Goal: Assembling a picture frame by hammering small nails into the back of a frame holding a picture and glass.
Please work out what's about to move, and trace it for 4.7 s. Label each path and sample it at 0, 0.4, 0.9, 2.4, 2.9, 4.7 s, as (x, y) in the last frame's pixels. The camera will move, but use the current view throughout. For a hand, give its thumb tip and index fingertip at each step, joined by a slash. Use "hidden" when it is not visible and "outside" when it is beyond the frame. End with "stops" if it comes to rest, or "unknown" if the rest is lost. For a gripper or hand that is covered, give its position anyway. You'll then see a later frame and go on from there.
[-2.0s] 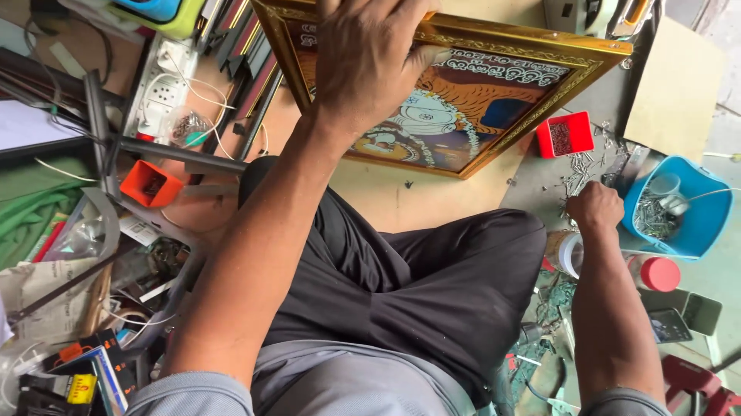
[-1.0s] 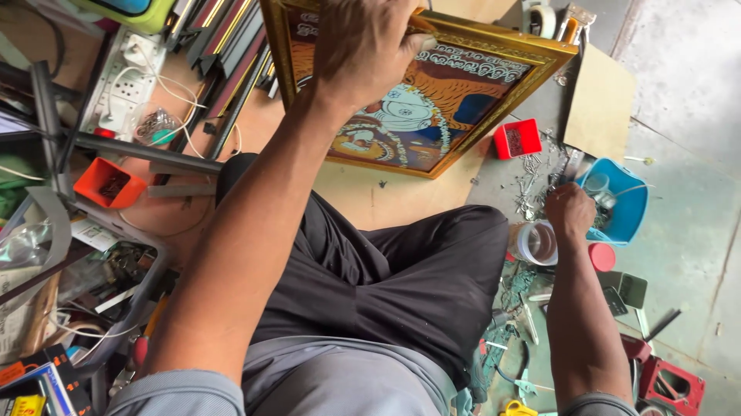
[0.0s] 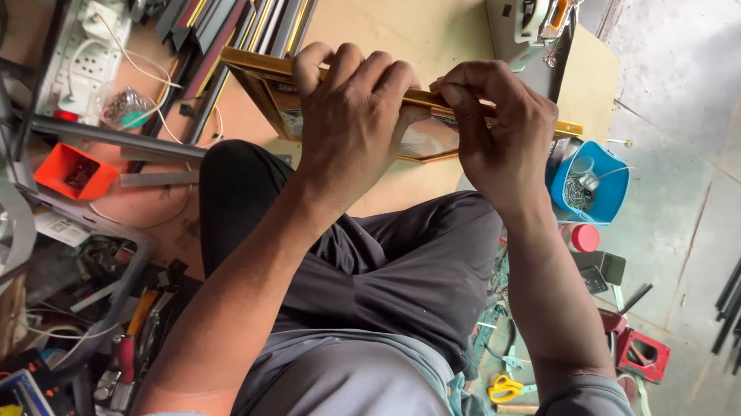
gold picture frame: (405, 116) (405, 106) (404, 113) (480, 125) (409, 112) (424, 130)
wooden-handled hammer: hidden hidden hidden (517, 280) (632, 127) (655, 169)
small nail: (433, 89) (430, 83) (433, 91) hidden (449, 85) hidden
left hand: (413, 95)/(403, 87) (405, 86)/(401, 82) (437, 94)/(434, 79) (405, 105)/(400, 88) (442, 84)/(432, 94) (425, 105)/(416, 81)
right hand: (449, 84)/(453, 84) (454, 80)/(455, 83) (444, 87)/(449, 80) (508, 302)/(511, 298) (606, 189)/(641, 161) (543, 195)/(545, 183)

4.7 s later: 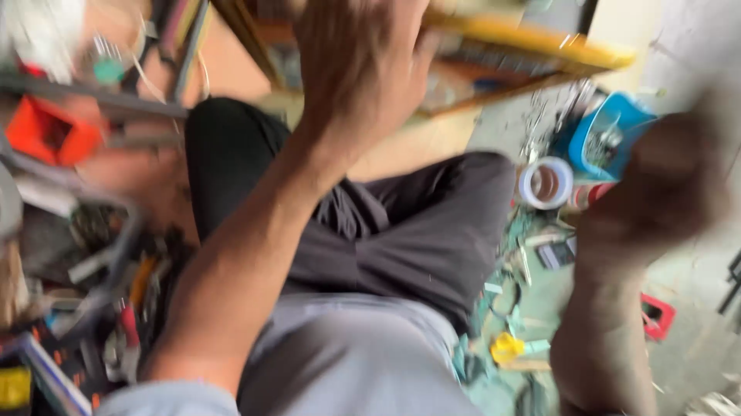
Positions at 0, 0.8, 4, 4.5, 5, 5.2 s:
gold picture frame: (434, 64) (431, 44) hidden hidden (374, 102) (354, 98)
wooden-handled hammer: (716, 110) (717, 56) (468, 282) (494, 286) stops
teal cloth: (475, 370) (475, 370) (475, 370) (449, 380) (511, 324) (558, 281)
left hand: (437, 31)/outside (444, 24)/(437, 13) unknown
right hand: (569, 144)/(573, 130) (637, 154)/(647, 86) (485, 364)/(473, 362) (423, 389)/(438, 379) unknown

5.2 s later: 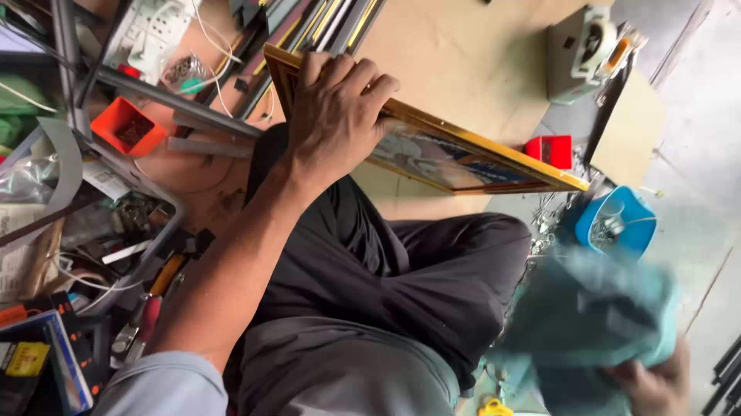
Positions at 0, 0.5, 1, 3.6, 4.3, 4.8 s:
gold picture frame: (423, 139) (416, 129) (441, 126) (417, 106) (388, 53) (480, 90)
teal cloth: (591, 324) (554, 142) (643, 146) (547, 205) (575, 199) (734, 163)
left hand: (398, 125)/(390, 90) (358, 91)/(361, 92) (385, 93)/(371, 72) (436, 43)/(414, 35) outside outside
right hand: (596, 354)/(592, 320) (453, 133)/(464, 101) (591, 164)/(590, 154) (528, 199)/(530, 186) (541, 196)/(540, 184) (666, 153)/(727, 153)

